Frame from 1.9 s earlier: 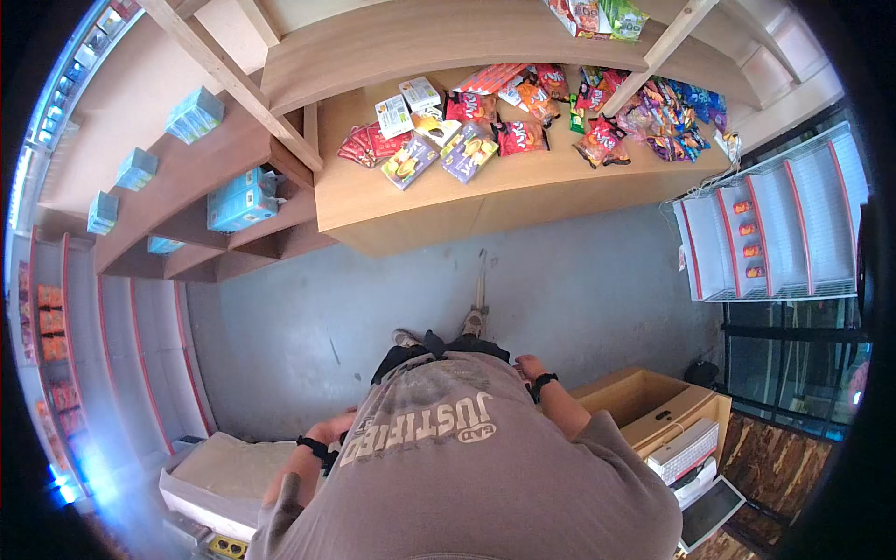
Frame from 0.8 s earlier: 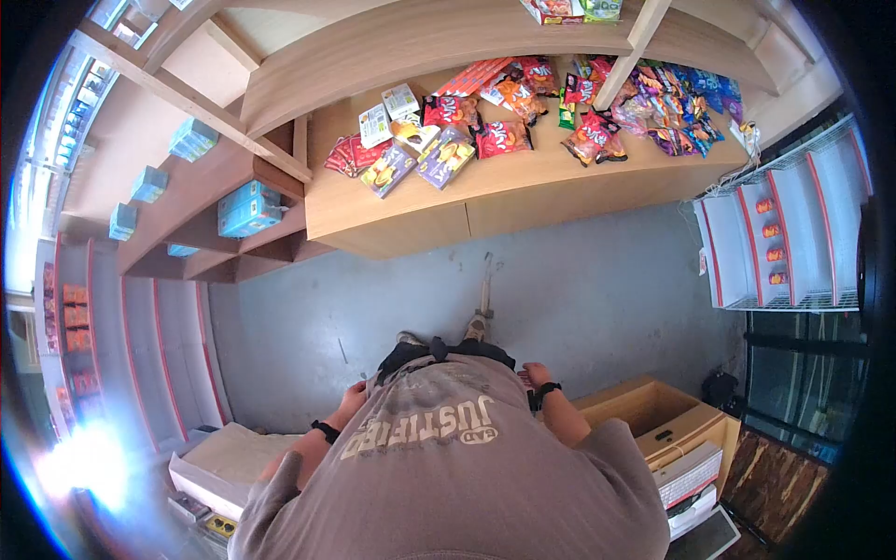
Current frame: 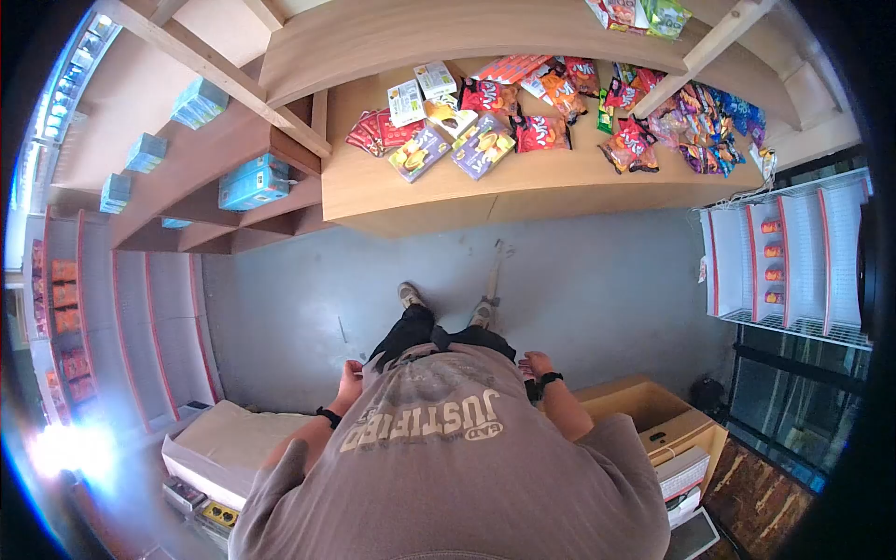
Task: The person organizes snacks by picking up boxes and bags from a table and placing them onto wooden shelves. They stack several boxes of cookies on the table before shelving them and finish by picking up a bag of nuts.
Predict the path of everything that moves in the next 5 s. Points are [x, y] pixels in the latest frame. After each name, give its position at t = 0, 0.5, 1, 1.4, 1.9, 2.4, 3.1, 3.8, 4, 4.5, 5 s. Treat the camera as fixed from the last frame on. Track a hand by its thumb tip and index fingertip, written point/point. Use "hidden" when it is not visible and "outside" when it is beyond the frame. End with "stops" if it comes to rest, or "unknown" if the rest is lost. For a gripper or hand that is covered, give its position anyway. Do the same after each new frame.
purple cookie box: [483, 147] [483, 147] [483, 147] [483, 147] [483, 147] [470, 169] [414, 157] [415, 176] [414, 178] [422, 180] [411, 180]
left hand: [369, 373]/[364, 367] [331, 338]/[332, 331] [329, 287]/[330, 285] [360, 268]/[364, 262] [431, 183]/[431, 169] [446, 165]/[439, 160] [399, 169]/[391, 170] [399, 189]/[384, 170] [396, 189]/[384, 162] [404, 190]/[403, 159] [403, 182]/[392, 172]
right hand: [525, 352]/[521, 353] [484, 320]/[484, 322] [490, 280]/[494, 280] [499, 181]/[517, 162] [485, 151]/[507, 127] [481, 165]/[497, 159] [425, 152]/[441, 133] [430, 175]/[442, 151] [433, 177]/[440, 145] [435, 181]/[437, 154] [464, 160]/[471, 136]

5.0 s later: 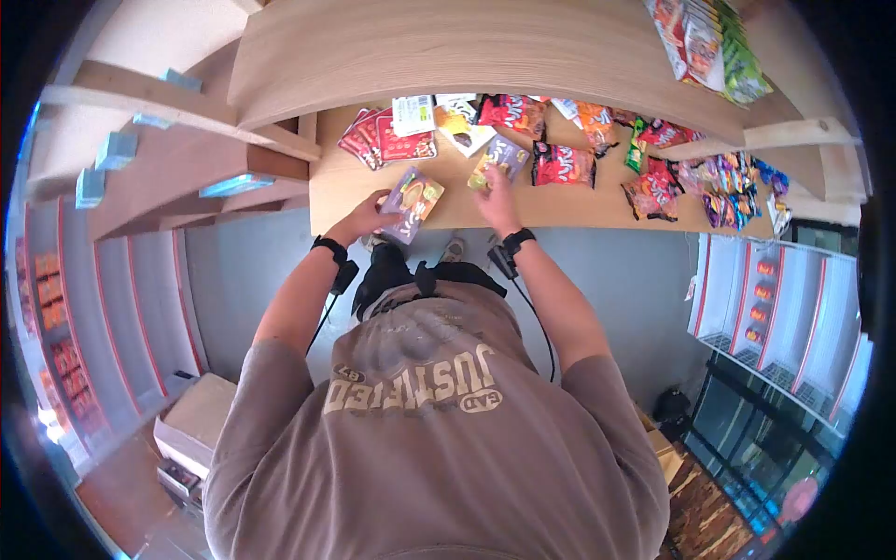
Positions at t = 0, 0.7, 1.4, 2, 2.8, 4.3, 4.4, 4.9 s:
purple cookie box: [412, 204] [398, 189] [400, 190] [400, 190] [416, 188] [487, 207] [496, 208] [514, 204]
purple cookie box: [498, 164] [492, 171] [480, 193] [473, 198] [479, 201] hidden [459, 204] [459, 204]
left hand: [403, 217]/[391, 194] [383, 216]/[358, 194] [386, 222]/[370, 188] [385, 225]/[371, 187] [411, 224]/[389, 197] [391, 226]/[381, 207] [385, 220]/[372, 194] [390, 220]/[381, 188]
right hand: [475, 193]/[487, 165] [494, 188]/[518, 145] [486, 205]/[516, 189] [482, 207]/[509, 199] [462, 209]/[471, 200] [506, 218]/[503, 218] [516, 218]/[513, 218] [535, 211]/[531, 214]

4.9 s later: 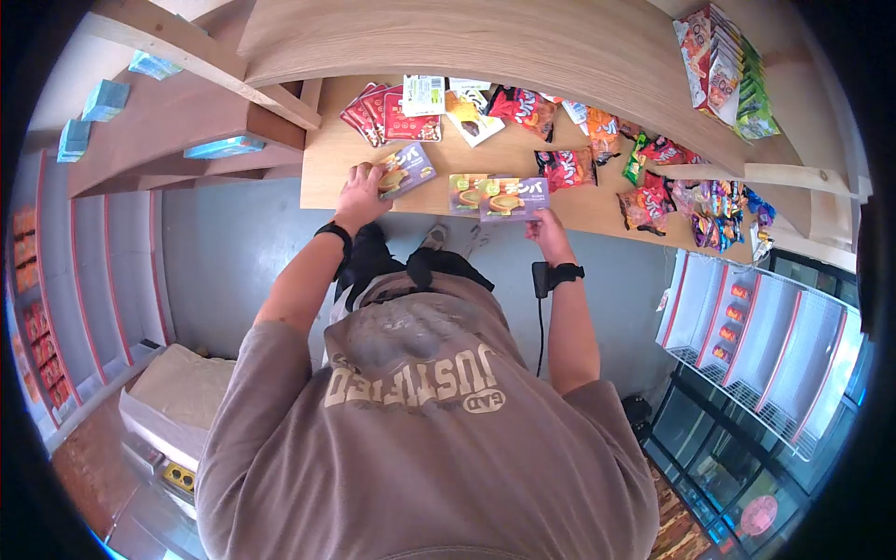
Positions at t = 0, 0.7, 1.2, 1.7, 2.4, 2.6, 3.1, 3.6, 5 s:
purple cookie box: [514, 199] [494, 206] [488, 197] [466, 194] [448, 179] [448, 181] [451, 181] [450, 186] outside
purple cookie box: [403, 171] [491, 190] [486, 183] [467, 180] [444, 192] [444, 194] [448, 196] [448, 199] outside
purple cookie box: [468, 193] [477, 206] [483, 215] [465, 212] [451, 164] [450, 166] [454, 167] [453, 170] outside
left hand: [387, 201]/[382, 166] [466, 221]/[469, 182] [466, 209]/[449, 200] [446, 210]/[437, 180] [416, 198]/[406, 149] [418, 202]/[409, 151] [415, 196]/[413, 150] [416, 205]/[417, 162] [271, 266]/[264, 258]
right hand: [536, 210]/[530, 211] [534, 192]/[532, 196] [500, 197]/[518, 187] [475, 214]/[492, 181] [464, 209]/[494, 162] [462, 209]/[491, 162] [464, 209]/[495, 167] [463, 217]/[488, 172] outside

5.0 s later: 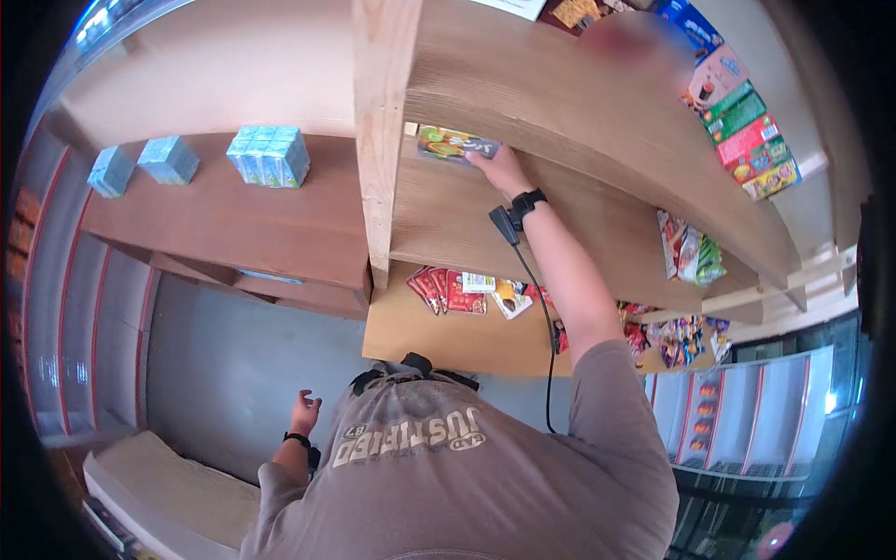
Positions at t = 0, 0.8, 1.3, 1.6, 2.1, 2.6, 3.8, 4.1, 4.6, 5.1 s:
left hand: [321, 400]/[311, 391] [314, 385]/[307, 377] [323, 382]/[316, 374] [324, 379]/[317, 372] [341, 401]/[335, 393] [376, 422]/[372, 413] [394, 453]/[395, 445] [432, 411]/[440, 398] [501, 288]/[498, 280] [503, 255]/[499, 248]
right hand: [469, 155]/[480, 146] [469, 153]/[484, 154] [471, 156]/[484, 157] [475, 157]/[489, 152] [554, 322]/[544, 322] [492, 499]/[491, 499] [500, 489]/[500, 483] [507, 479]/[505, 475] [516, 470]/[512, 469] [511, 479]/[507, 476]

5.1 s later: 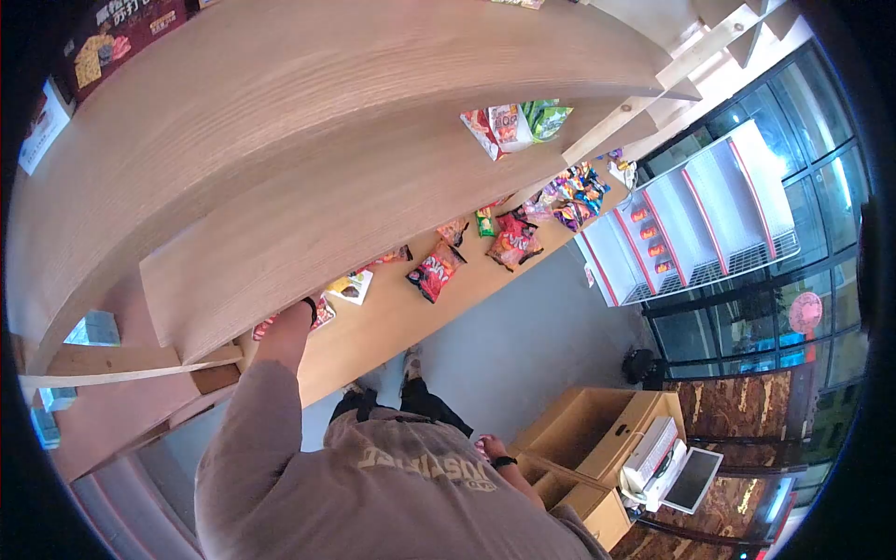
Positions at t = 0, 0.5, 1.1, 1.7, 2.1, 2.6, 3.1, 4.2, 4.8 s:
white and yellow cookie box: hidden hidden [410, 316] [364, 406] [362, 421] [321, 376] [317, 365] [317, 365] hidden
white and yellow cookie box: [301, 293] [301, 293] [301, 293] [301, 293] [301, 293] [301, 293] [299, 296] [328, 367] [323, 369]
left hand: [313, 251]/[307, 246] [319, 271]/[311, 265] [408, 348]/[405, 337] [370, 412]/[354, 395] [349, 425]/[338, 421] [321, 390]/[305, 389] [328, 427]/[309, 422] [319, 398]/[299, 381] [315, 394]/[290, 382]
right hand: [482, 436]/[477, 435] [495, 352]/[491, 350] [413, 321]/[399, 318] [385, 382]/[374, 374] [381, 392]/[378, 375] [363, 330]/[360, 310] [311, 293]/[294, 284] [352, 363]/[351, 350] [346, 326]/[350, 303]

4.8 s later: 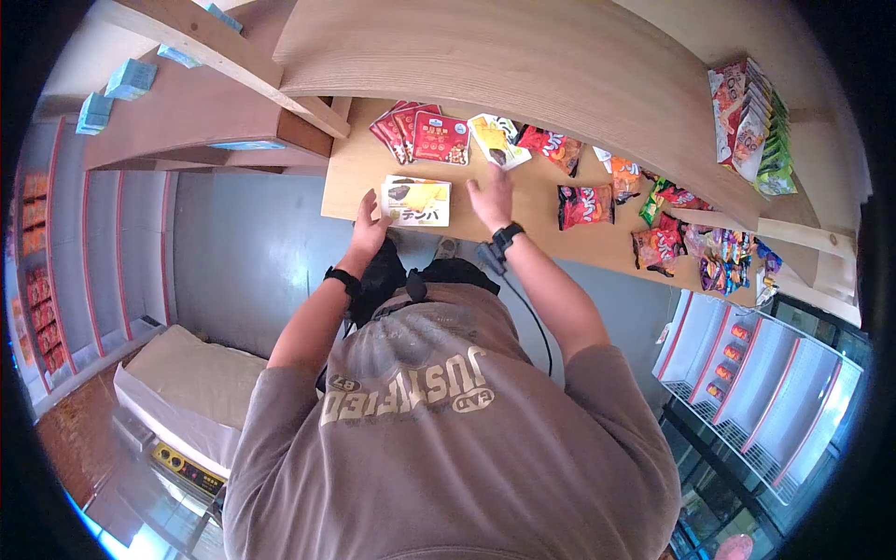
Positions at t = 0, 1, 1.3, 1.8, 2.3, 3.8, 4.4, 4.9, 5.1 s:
white and yellow cookie box: hidden hidden hidden hidden [413, 182] [432, 179] stops
white and yellow cookie box: [498, 141] [502, 211] [501, 215] [510, 213] [422, 211] [433, 210] stops
left hand: [388, 218]/[374, 190] [380, 247]/[368, 221] [374, 255]/[360, 230] [371, 241]/[359, 223] [403, 206]/[397, 196] [404, 218]/[390, 172] stops
right hand: [471, 182]/[492, 165] [503, 215]/[527, 183] [504, 225]/[532, 186] [529, 221]/[529, 213] [432, 216]/[452, 201] [458, 217]/[472, 174] [462, 210]/[471, 179] [456, 213]/[463, 182] [455, 220]/[470, 178]

